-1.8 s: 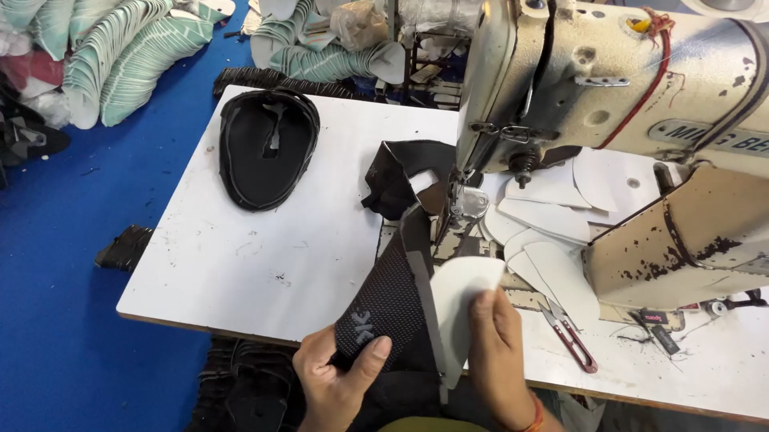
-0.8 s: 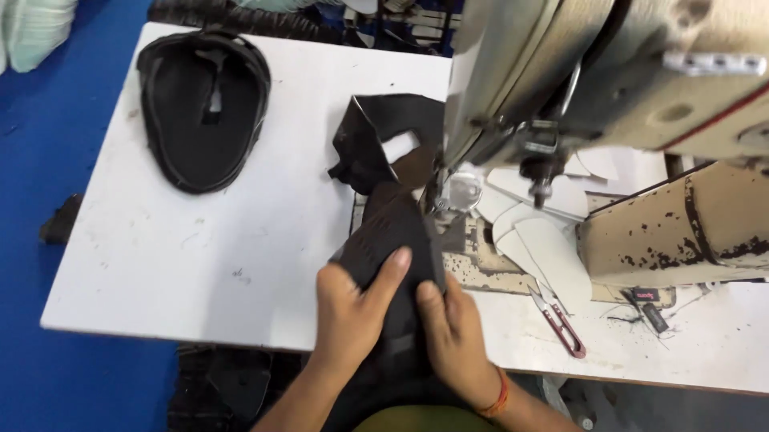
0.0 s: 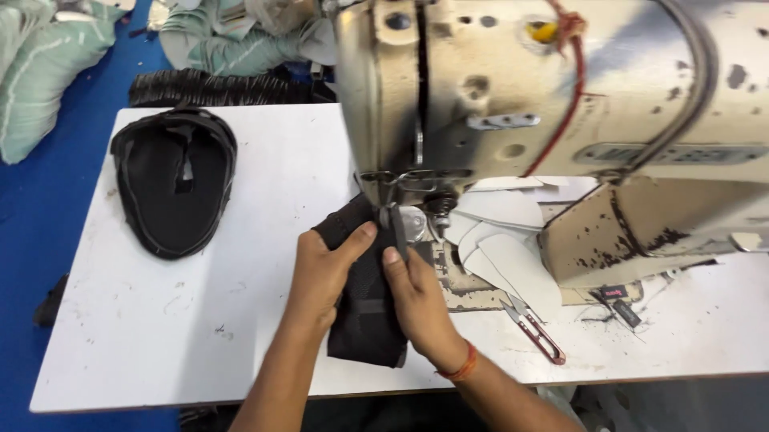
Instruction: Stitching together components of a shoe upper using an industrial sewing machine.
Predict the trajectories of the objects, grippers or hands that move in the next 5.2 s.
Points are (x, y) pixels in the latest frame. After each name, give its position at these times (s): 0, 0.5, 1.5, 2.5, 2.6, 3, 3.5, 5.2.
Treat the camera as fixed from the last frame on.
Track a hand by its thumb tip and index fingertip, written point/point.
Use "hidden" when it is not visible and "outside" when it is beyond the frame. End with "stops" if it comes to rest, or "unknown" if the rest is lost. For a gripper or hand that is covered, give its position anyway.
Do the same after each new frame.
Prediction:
black shoe upper: (367, 286) (364, 284) (346, 276) (345, 259) (345, 270) (337, 266) (336, 249) (353, 212)
black shoe upper: hidden hidden (364, 142) (339, 128) stops
left hand: (374, 226)/(379, 227) (377, 235)/(379, 242) (366, 223)/(369, 217) (356, 297)/(313, 228) (366, 311)/(323, 241) (362, 325)/(348, 272) (355, 286)/(342, 241) (369, 232)/(348, 191)
right hand: (389, 250)/(382, 266) (737, 252)/(756, 251) (423, 166)/(424, 158) (392, 319)/(396, 318) (391, 321)/(397, 321) (375, 336)/(386, 324) (380, 291)/(374, 300) unknown

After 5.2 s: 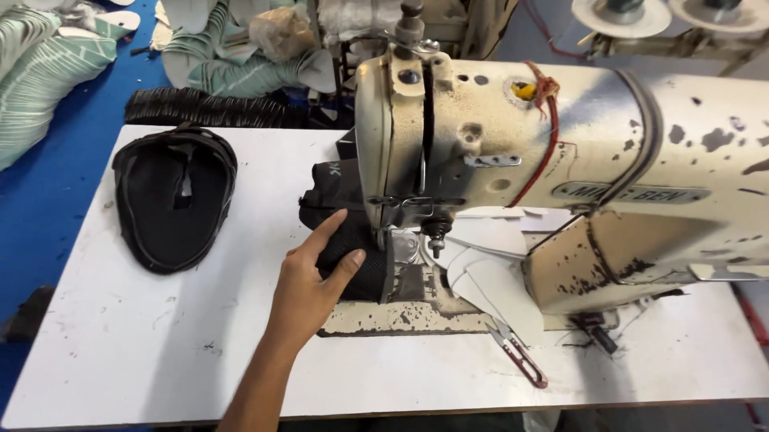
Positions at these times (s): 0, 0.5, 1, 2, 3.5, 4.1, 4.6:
black shoe upper: (348, 234) (351, 230) (284, 168) (321, 235) stops
black shoe upper: (175, 200) (175, 200) (175, 200) (175, 200) (185, 295) (285, 327) (297, 401)
white heel stiffener piece: (506, 300) (506, 300) (506, 300) (474, 284) (415, 328) (428, 351) (349, 426)
left hand: (364, 252)/(344, 214) (371, 255)/(349, 215) (311, 195)/(257, 164) (344, 339)/(345, 331) (205, 326)/(156, 322) (276, 401)/(259, 392) (288, 404)/(310, 396)

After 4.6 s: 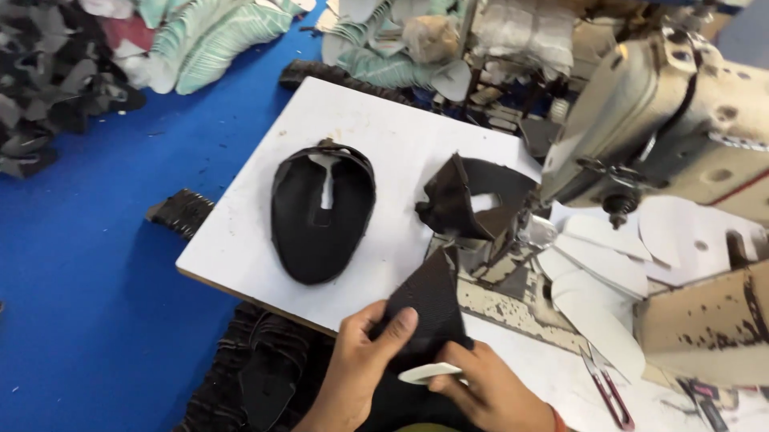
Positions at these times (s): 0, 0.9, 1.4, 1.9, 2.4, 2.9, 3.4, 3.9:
black shoe upper: (473, 202) (473, 202) (473, 202) (473, 202) (473, 202) (476, 168) (485, 168) hidden
black shoe upper: (427, 314) (444, 328) (464, 289) (508, 256) (494, 264) (484, 263) (485, 261) (481, 257)
white heel stiffener piece: (429, 373) (442, 337) hidden hidden hidden hidden hidden hidden
left hand: (416, 316)/(424, 323) (424, 329)/(434, 319) (481, 260)/(474, 274) (514, 228)/(509, 237) (509, 230)/(505, 243) (505, 221)/(498, 227) (505, 217)/(502, 224) (500, 220)/(497, 229)
right hand: (435, 380)/(444, 372) (428, 373)/(428, 353) (476, 301)/(466, 301) (554, 304)/(556, 267) outside (505, 212)/(507, 204) (513, 206)/(511, 179) (556, 248)/(550, 253)

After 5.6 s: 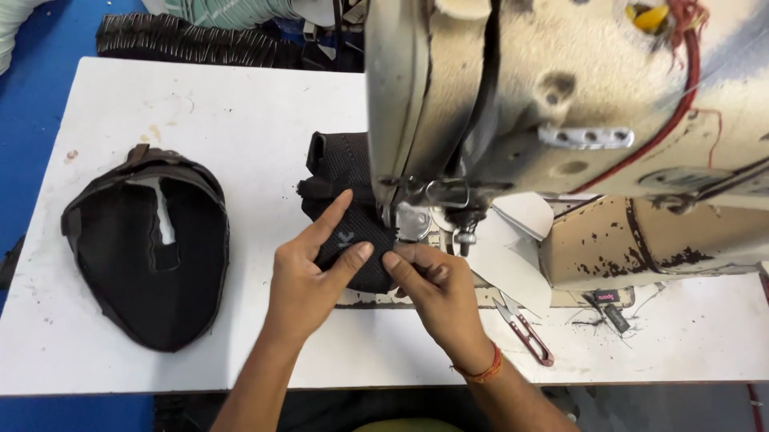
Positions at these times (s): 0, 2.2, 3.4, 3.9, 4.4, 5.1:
black shoe upper: (348, 216) (352, 187) stops
black shoe upper: (148, 252) (148, 252) (148, 252) (171, 254) (184, 246) (286, 344)
white heel stiffener piece: (511, 274) (511, 274) (443, 349) (400, 302) (396, 302) (373, 348)
left hand: (370, 247)/(347, 197) (403, 274)/(401, 271) (419, 349)/(423, 352) (177, 288)/(85, 307) (173, 283)/(140, 279) outside/(247, 386)

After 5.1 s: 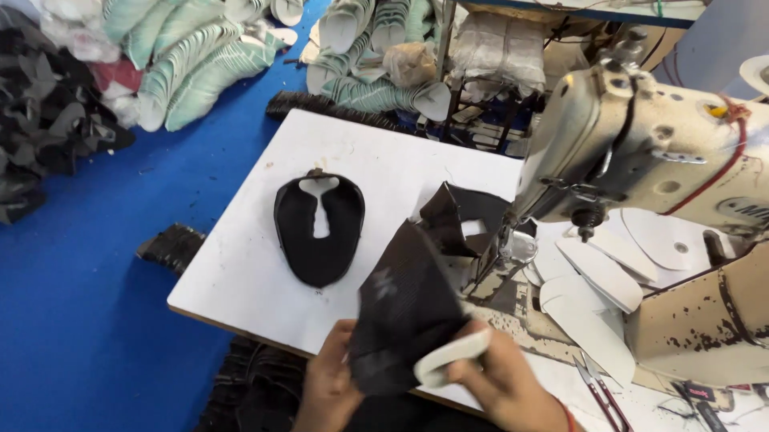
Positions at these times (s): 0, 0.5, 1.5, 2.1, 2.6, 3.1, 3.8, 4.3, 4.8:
black shoe upper: (463, 220) (463, 220) (463, 220) (463, 220) hidden hidden (484, 185) (507, 167) hidden
black shoe upper: (406, 310) (404, 329) (442, 319) (478, 283) (472, 278) (470, 279) (467, 283) (463, 269) (453, 261)
white heel stiffener piece: (451, 358) (483, 321) hidden hidden hidden hidden hidden hidden hidden
left hand: (368, 360)/(371, 331) (389, 340)/(386, 362) (459, 291)/(456, 296) (504, 240)/(503, 236) (500, 245)/(499, 242) (496, 249)/(495, 247) (494, 239)/(493, 227) (493, 234)/(493, 234) (477, 223)/(461, 221)
right hand: (461, 350)/(461, 330) (501, 307)/(487, 327) (455, 332)/(449, 324) (495, 274)/(486, 272) (556, 302)/(557, 291) outside (523, 236)/(522, 230) (504, 308)/(497, 318) (484, 317)/(482, 317)

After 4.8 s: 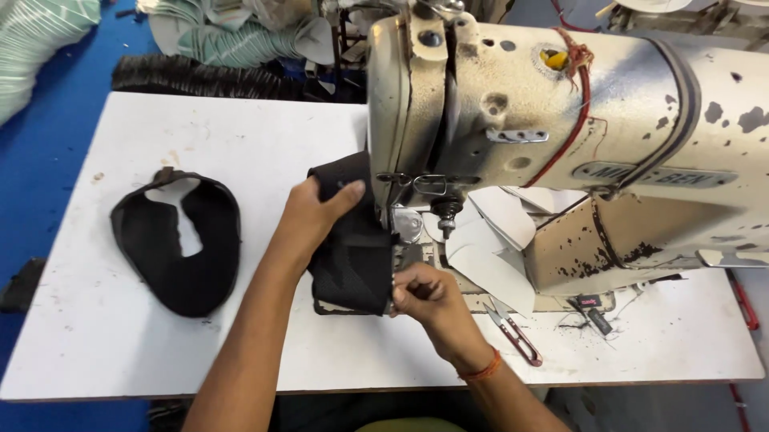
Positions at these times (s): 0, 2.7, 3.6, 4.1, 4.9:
black shoe upper: (351, 238) (256, 73) (334, 177) stops
white heel stiffener piece: (493, 277) (493, 277) (475, 229) (489, 270) (392, 319)
left hand: (363, 191)/(350, 190) (311, 144)/(260, 103) (231, 269)/(209, 257) (358, 299)/(354, 279) (280, 277)/(272, 268)
right hand: (393, 290)/(392, 290) (733, 350)/(739, 333) (478, 251)/(480, 246) (511, 247)/(503, 251) (397, 329)/(410, 318)

